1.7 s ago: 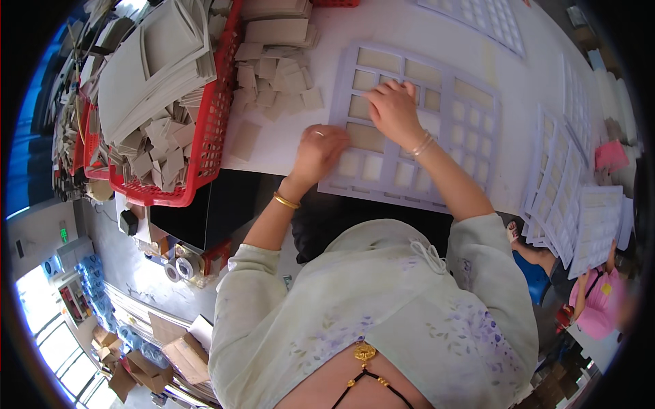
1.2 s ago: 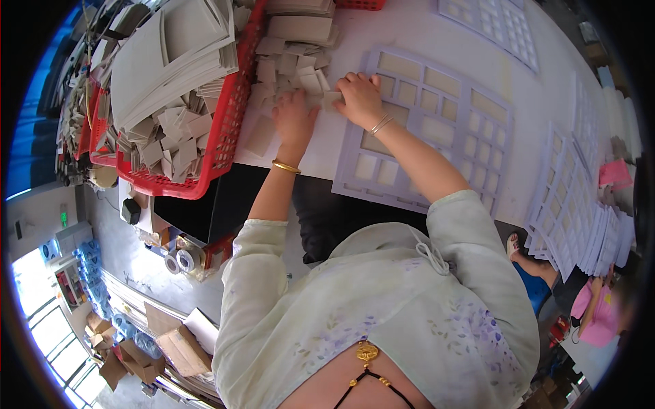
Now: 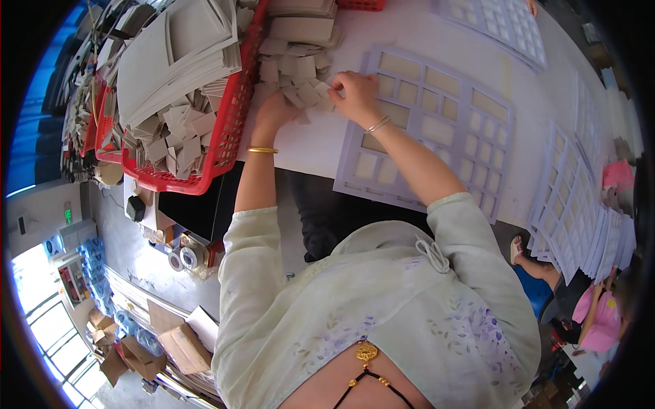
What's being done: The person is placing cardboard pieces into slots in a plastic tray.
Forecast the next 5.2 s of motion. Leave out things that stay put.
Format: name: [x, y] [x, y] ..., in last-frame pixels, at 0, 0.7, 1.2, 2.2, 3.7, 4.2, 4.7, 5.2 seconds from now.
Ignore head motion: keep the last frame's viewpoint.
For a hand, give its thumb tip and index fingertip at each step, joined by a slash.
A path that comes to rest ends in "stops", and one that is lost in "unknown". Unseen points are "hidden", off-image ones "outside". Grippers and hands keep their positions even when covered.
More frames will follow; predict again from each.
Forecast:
lavender slotted plastic tray: [430, 128] [430, 128] [430, 128] [430, 128] [544, 173] [574, 194] stops
small square cardboard piece: [327, 96] [365, 93] [390, 127] [386, 171] hidden hidden hidden hidden
small square cardboard piece: hidden hidden [310, 131] [365, 166] hidden hidden hidden hidden
long rectangular cardboard piece: hidden hidden hidden hidden [302, 29] [302, 29] [302, 29] [323, 27]
left hand: [299, 113]/[288, 105] [280, 119]/[282, 119] [316, 132]/[318, 127] [361, 161]/[363, 158] [349, 177]/[344, 144] [351, 175]/[347, 144] [348, 152]/[348, 142] [351, 155]/[350, 146]
right hand: [331, 91]/[337, 90] [373, 97]/[380, 95] [399, 128]/[403, 125] [391, 169]/[392, 165] [588, 249]/[585, 244] [586, 208]/[590, 214] [366, 45]/[371, 27] [354, 46]/[359, 24]

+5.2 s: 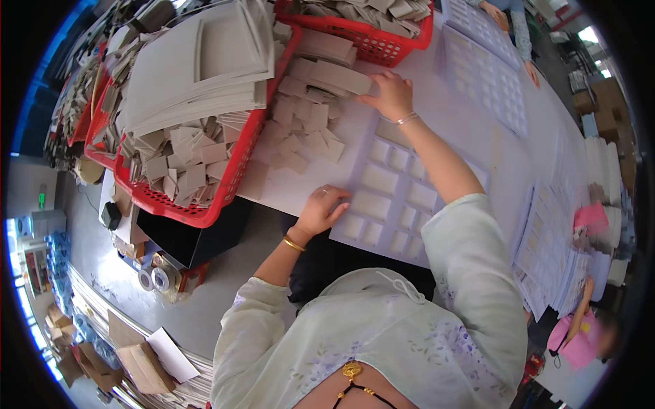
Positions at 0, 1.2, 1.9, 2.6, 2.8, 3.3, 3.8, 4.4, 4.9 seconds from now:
long rectangular cardboard piece: [343, 78] [465, 171] [463, 166] [467, 170] stops
small square cardboard piece: hidden hidden hidden hidden hidden [168, 162] [362, 150] [372, 151] [376, 152]
small square cardboard piece: hidden hidden hidden [191, 142] [191, 139] [300, 174] [393, 158] stops
left hand: [347, 206]/[347, 197] [333, 197]/[335, 192] [341, 207]/[342, 193] [207, 171]/[193, 155] [202, 170]/[197, 155] [159, 168]/[156, 159] [351, 143]/[353, 134] [369, 141]/[372, 139] [365, 154]/[371, 154]
right hand: [364, 100]/[372, 79] [474, 188]/[483, 170] [466, 177]/[470, 168] [216, 145]/[215, 139] [219, 142]/[217, 140] [307, 170]/[308, 155] [398, 154]/[399, 147] [398, 156]/[397, 148] [395, 168]/[393, 165]

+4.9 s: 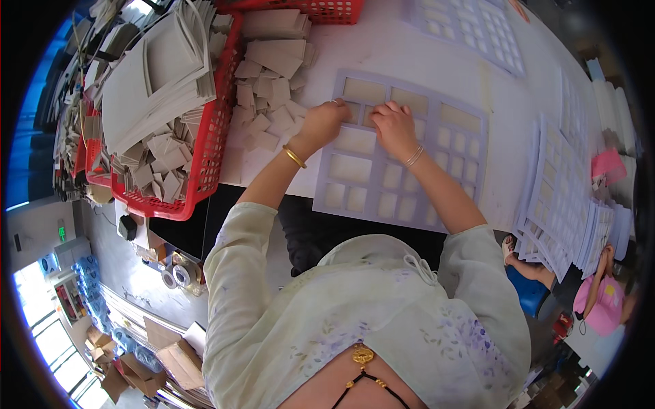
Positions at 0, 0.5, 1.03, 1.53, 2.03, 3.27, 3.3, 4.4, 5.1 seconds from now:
small square cardboard piece: hidden hidden hidden [150, 175] [158, 165] [398, 124] [398, 123] hidden hidden
small square cardboard piece: hidden hidden hidden [168, 163] [406, 88] [418, 128] [417, 127] hidden hidden
left hand: [341, 117]/[347, 115] [212, 165]/[215, 158] [179, 175]/[172, 173] [152, 172]/[154, 175] [156, 174]/[150, 171] [392, 117]/[395, 117] [391, 119]/[394, 119] [125, 213]/[121, 213] [135, 146]/[131, 122]
right hand: [377, 125]/[374, 122] [390, 123]/[377, 121] [204, 149]/[199, 145] [176, 154]/[182, 145] [415, 90]/[415, 80] [419, 127]/[420, 120] [419, 129]/[419, 122] [425, 110]/[415, 100] [453, 110]/[448, 105]

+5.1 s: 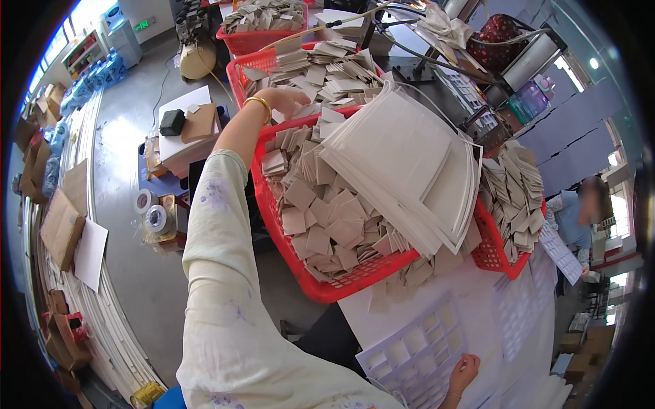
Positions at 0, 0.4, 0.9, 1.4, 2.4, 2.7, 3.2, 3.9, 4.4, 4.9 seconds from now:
bunch of rectangular cardboard pieces: hidden [293, 104] [297, 105] [302, 102] [344, 168] [366, 311] [340, 281] [366, 277] stops
rectangular cardboard piece: hidden hidden hidden hidden hidden hidden [348, 318] [380, 299] [412, 334] [421, 367]
rectangular cardboard piece: hidden hidden hidden hidden hidden hidden hidden hidden [358, 270] [393, 350]
left hand: [289, 121]/[310, 101] [283, 126]/[293, 104] [280, 125]/[300, 98] [287, 113]/[306, 88] [323, 194]/[334, 157] [356, 318]/[359, 299] [336, 278]/[324, 258] [357, 281]/[354, 256] [343, 280]/[351, 259] [374, 342]/[392, 340]
right hand: [463, 359]/[463, 355] [455, 351]/[455, 348] [445, 356]/[446, 353] [439, 358]/[440, 355] [412, 333]/[424, 317] [364, 333]/[370, 320] [356, 316]/[357, 306] [392, 294]/[392, 287] [420, 336]/[423, 329] [427, 373]/[430, 369]

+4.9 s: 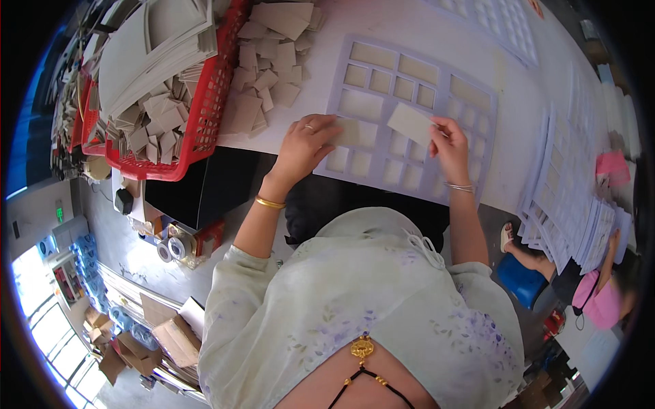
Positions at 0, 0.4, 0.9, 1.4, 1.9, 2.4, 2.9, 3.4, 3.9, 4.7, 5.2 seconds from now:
rectangular cardboard piece: [411, 124] [406, 111] [370, 101] [359, 102] stops
small square cardboard piece: hidden hidden hidden hidden [288, 93] [288, 93] [303, 86] [362, 146] [360, 164] stops
small square cardboard piece: hidden hidden hidden hidden hidden hidden hidden [268, 101] [336, 158] stops
left hand: [326, 145]/[335, 126] [342, 142]/[355, 129] [336, 152]/[339, 137] [340, 147]/[345, 131] [350, 123]/[350, 103] [279, 109]/[264, 91] [270, 104]/[262, 99] [270, 111]/[265, 111] [330, 154]/[333, 145] [335, 156]/[336, 152] [329, 172]/[335, 161]
right hand: [432, 126]/[432, 119] [426, 115]/[424, 108] [387, 98]/[385, 92] [376, 101]/[376, 91] [381, 110]/[380, 109] [306, 95]/[310, 79] [309, 95]/[313, 85] [374, 145]/[375, 134] [366, 157]/[365, 152] [368, 162]/[368, 160] [372, 178]/[366, 165]

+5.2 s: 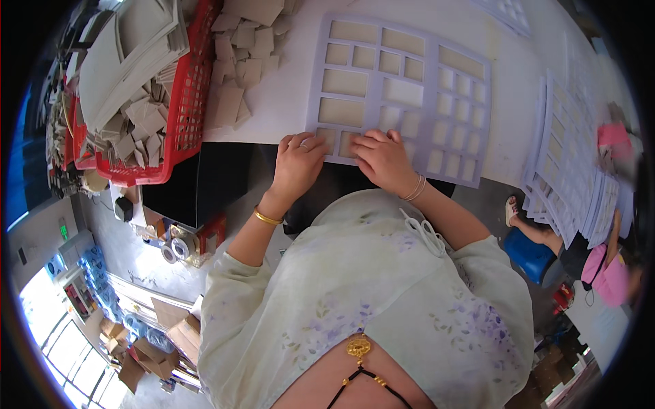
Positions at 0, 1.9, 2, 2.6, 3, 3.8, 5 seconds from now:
lavender slotted plastic tray: [402, 94] [564, 162] [556, 148] [574, 149] stops
stack of lavender slotted trays: [504, 10] [504, 10] [504, 10] [504, 10] outside [410, 82] [398, 86]
left hand: [319, 157]/[325, 144] [367, 124]/[372, 103] [366, 110]/[370, 88] [387, 1]/outside outside [308, 159]/[296, 134] [300, 98]/[301, 91]
right hand: [365, 158]/[356, 145] [579, 216]/[580, 225] [578, 202]/[584, 220] [502, 47]/[515, 49] [503, 49]/[515, 48] [484, 176]/[495, 169] [274, 16]/[283, 23]

